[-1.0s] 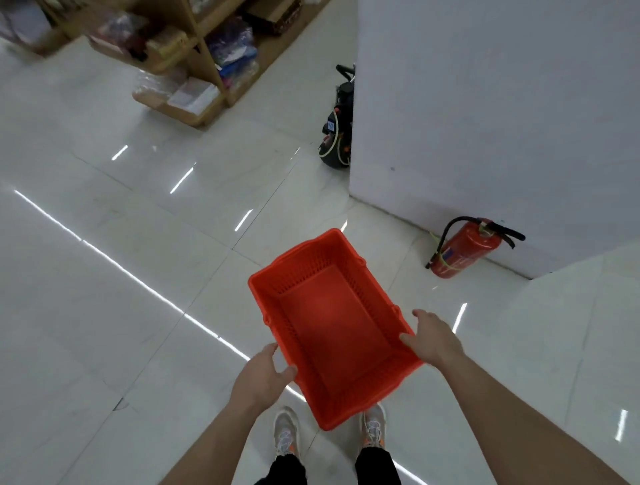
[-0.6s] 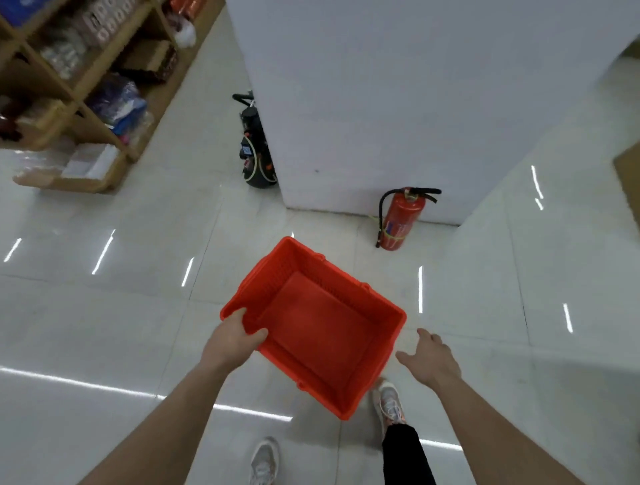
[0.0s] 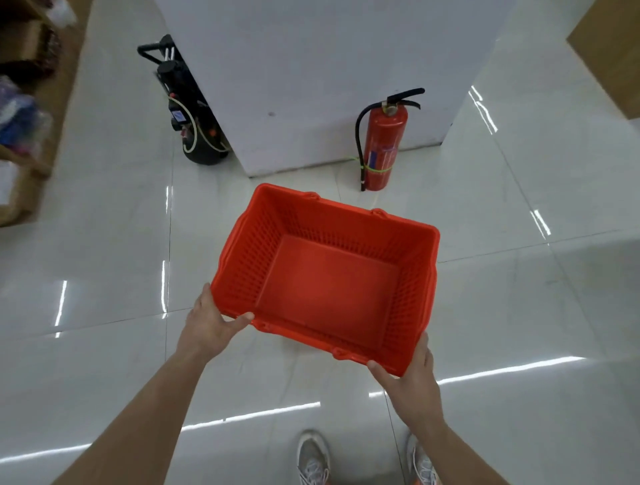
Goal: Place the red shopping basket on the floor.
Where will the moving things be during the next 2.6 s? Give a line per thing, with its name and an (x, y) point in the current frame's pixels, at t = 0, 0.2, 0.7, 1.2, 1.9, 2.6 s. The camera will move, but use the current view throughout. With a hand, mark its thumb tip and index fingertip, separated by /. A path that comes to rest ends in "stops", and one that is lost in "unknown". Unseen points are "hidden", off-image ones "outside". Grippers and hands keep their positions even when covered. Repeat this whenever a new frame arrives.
stack of red plastic shopping baskets: (328, 278) (329, 279) (333, 250) (323, 207) (291, 151) (278, 119)
left hand: (253, 314)/(211, 287) (260, 320)/(214, 286) (287, 304)/(225, 286) (284, 253)/(225, 239) (258, 190)/(206, 181) (249, 155)/(200, 148)
right hand: (369, 363)/(421, 327) (369, 361)/(421, 324) (398, 306)/(426, 258) (385, 241)/(407, 198) (348, 173)/(367, 136) (333, 136)/(353, 102)

